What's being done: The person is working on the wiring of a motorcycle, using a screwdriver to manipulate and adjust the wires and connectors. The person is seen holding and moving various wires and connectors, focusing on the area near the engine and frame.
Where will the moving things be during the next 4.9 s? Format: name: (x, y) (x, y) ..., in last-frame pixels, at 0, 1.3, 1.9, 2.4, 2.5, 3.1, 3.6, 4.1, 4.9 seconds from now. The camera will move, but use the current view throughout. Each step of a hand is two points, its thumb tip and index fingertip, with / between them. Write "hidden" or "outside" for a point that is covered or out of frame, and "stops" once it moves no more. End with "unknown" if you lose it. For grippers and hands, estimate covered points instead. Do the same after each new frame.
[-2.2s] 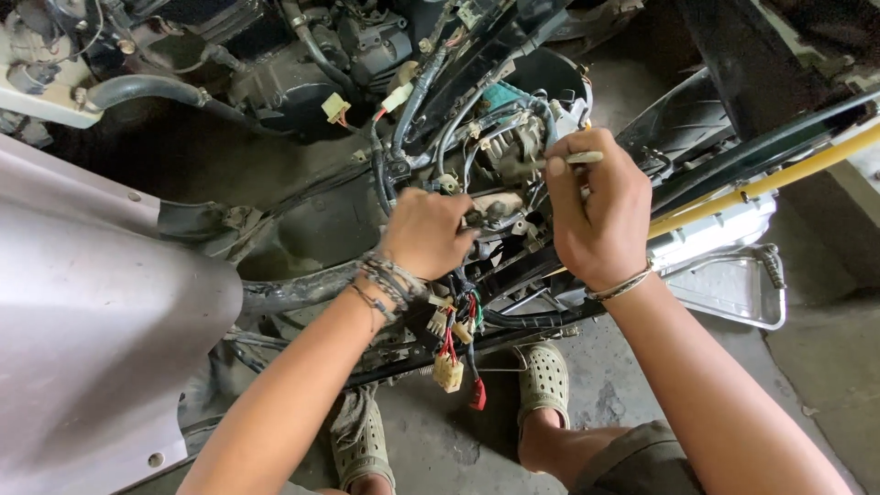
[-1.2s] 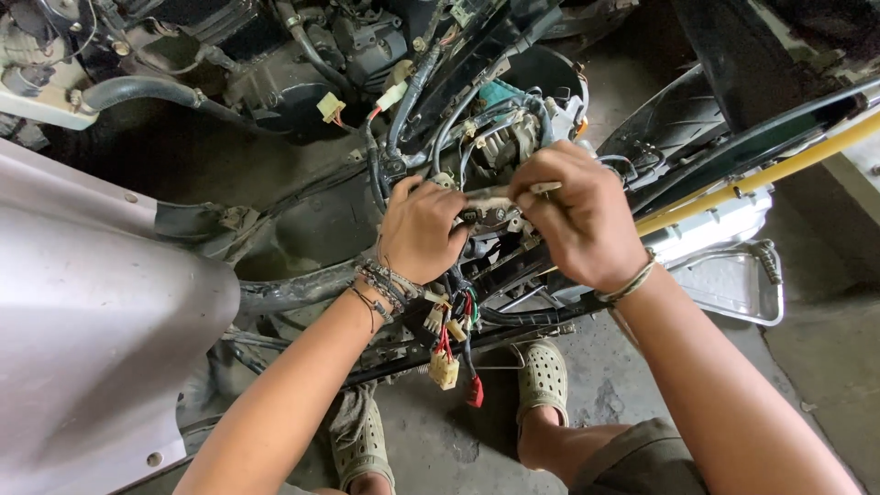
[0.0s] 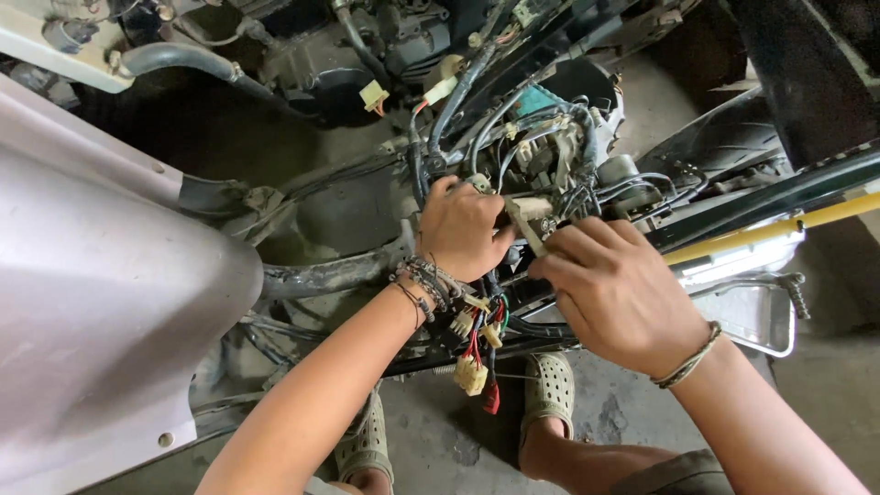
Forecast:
thin pale-handled cleaning brush: (532, 239) hidden (527, 210) (537, 212) (586, 176) (593, 185) (559, 203) (554, 212) hidden
left hand: (518, 224)/(499, 223) (507, 231)/(500, 215) (503, 220)/(514, 207) (505, 234)/(499, 220) (506, 228)/(496, 222) (503, 235)/(498, 216) (521, 221)/(505, 212) (518, 220)/(494, 217) (516, 217)/(487, 226)
right hand: (557, 279)/(539, 279) (528, 225)/(532, 234) (542, 209)/(539, 213) (532, 204)/(536, 209) (597, 156)/(583, 172) (603, 156)/(592, 182) (571, 171)/(572, 195) (554, 198)/(554, 211) (580, 172)/(585, 185)

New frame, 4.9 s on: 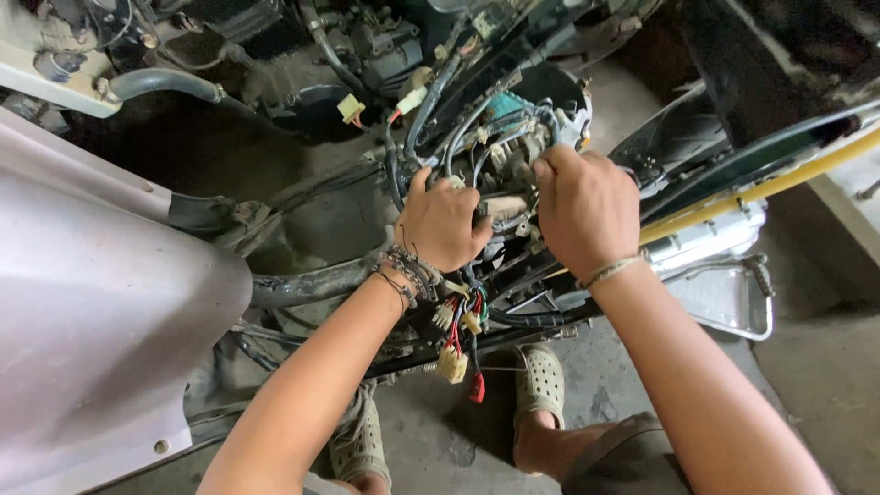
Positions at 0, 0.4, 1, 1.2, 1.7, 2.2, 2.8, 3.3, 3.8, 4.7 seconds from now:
right hand: (543, 167)/(550, 179) (537, 201)/(541, 204) (571, 192)/(562, 193) (572, 191)/(571, 191) (523, 215)/(531, 223) (532, 191)/(536, 207) (540, 186)/(544, 203) (531, 200)/(522, 208) (551, 174)/(559, 190) (562, 172)/(565, 186)

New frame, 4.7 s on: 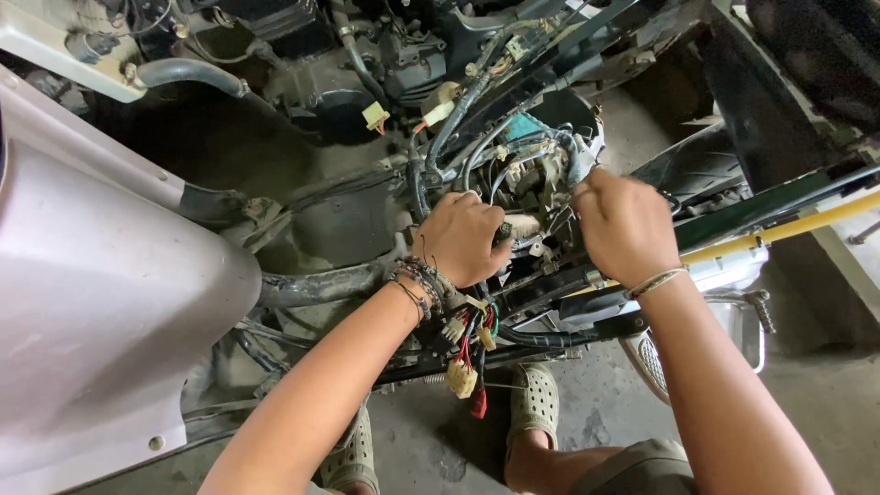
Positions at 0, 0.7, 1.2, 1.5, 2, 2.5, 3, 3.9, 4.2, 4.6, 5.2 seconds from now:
thin pale-handled cleaning brush: hidden (587, 185) (592, 195) (592, 189) (590, 158) (603, 169) (614, 190) (604, 202) (601, 199) (601, 179) (595, 201)
left hand: (509, 241)/(494, 234) (512, 237)/(491, 239) (508, 240)/(493, 236) (513, 252)/(507, 234) (561, 225)/(541, 233) (549, 234)/(572, 211) (544, 237)/(551, 240) (540, 233)/(544, 232) stops
right hand: (584, 198)/(584, 211) (634, 200)/(612, 189) (607, 211)/(599, 208) (623, 205)/(617, 198) (633, 156)/(598, 156) (637, 165)/(615, 183) (635, 161)/(629, 184) (630, 189)/(648, 207) (620, 194)/(626, 212) (611, 177)/(611, 186) (606, 189)/(606, 195)

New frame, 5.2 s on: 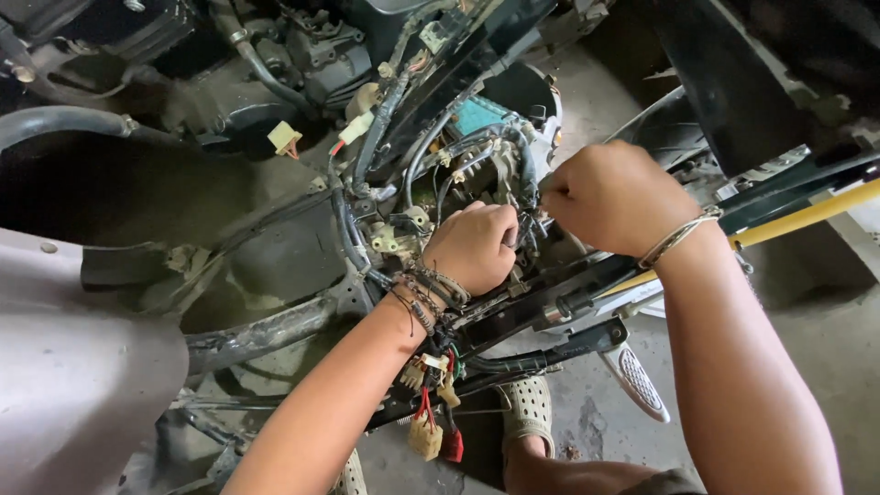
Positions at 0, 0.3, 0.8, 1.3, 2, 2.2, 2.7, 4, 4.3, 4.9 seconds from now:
thin pale-handled cleaning brush: (548, 211) (547, 223) (545, 243) (543, 215) (545, 220) (566, 168) (529, 216) (546, 166) (544, 165) (543, 201)
left hand: (497, 244)/(500, 247) (497, 244)/(501, 246) (499, 246)/(502, 245) (496, 245)/(502, 247) (493, 245)/(506, 230) (493, 240)/(507, 215) (496, 241)/(508, 211) (495, 272)/(474, 258) (495, 273)/(477, 258) (487, 274)/(476, 264)
right hand: (558, 198)/(560, 201) (558, 202)/(558, 204) (545, 206)/(544, 198) (563, 192)/(562, 180) (557, 191)/(560, 180) (586, 151)/(583, 147) (543, 189)/(544, 184) (561, 145)/(555, 140) (555, 154)/(546, 154) (550, 171)/(539, 169)

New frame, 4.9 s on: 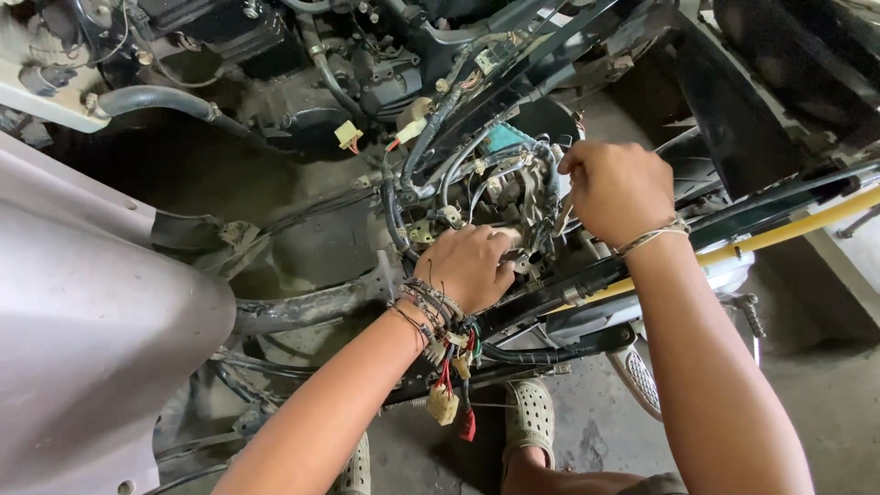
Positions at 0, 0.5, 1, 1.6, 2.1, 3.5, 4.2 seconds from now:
thin pale-handled cleaning brush: (568, 203) (560, 231) (581, 221) (793, 237) (753, 240) (673, 197) hidden
right hand: (577, 177)/(567, 176) (563, 188)/(557, 186) (591, 195)/(574, 184) outside (773, 246)/(777, 229) (666, 217)/(668, 211) (767, 281)/(761, 265)

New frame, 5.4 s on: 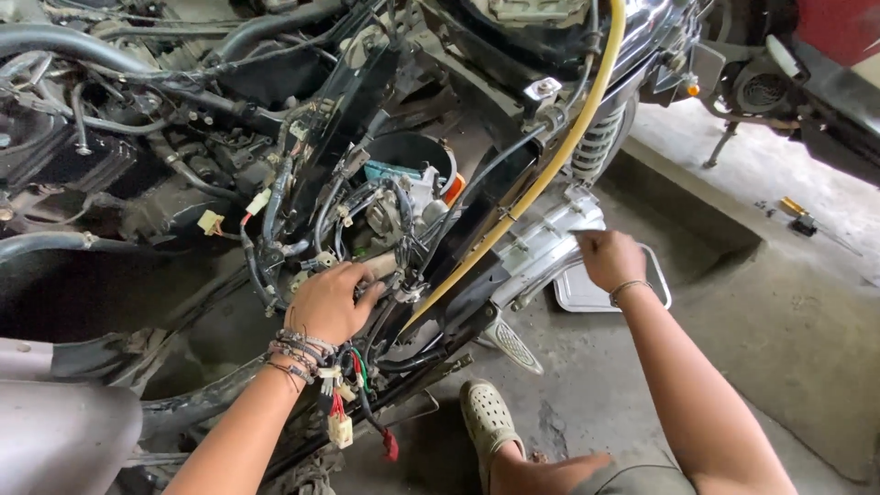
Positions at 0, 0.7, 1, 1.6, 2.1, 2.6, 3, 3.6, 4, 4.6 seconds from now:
thin pale-handled cleaning brush: hidden (574, 265) (562, 293) (569, 287) (548, 293) (555, 298) (558, 268) (570, 284) (526, 284) (556, 254)
right hand: (583, 243)/(581, 242) (585, 280)/(579, 271) (575, 316)/(571, 303) (588, 316)/(587, 301) (560, 299)/(554, 296) (562, 306)/(560, 304) (572, 301)/(565, 279) (582, 308)/(569, 282) (550, 298)/(534, 282) (566, 280)/(564, 277)

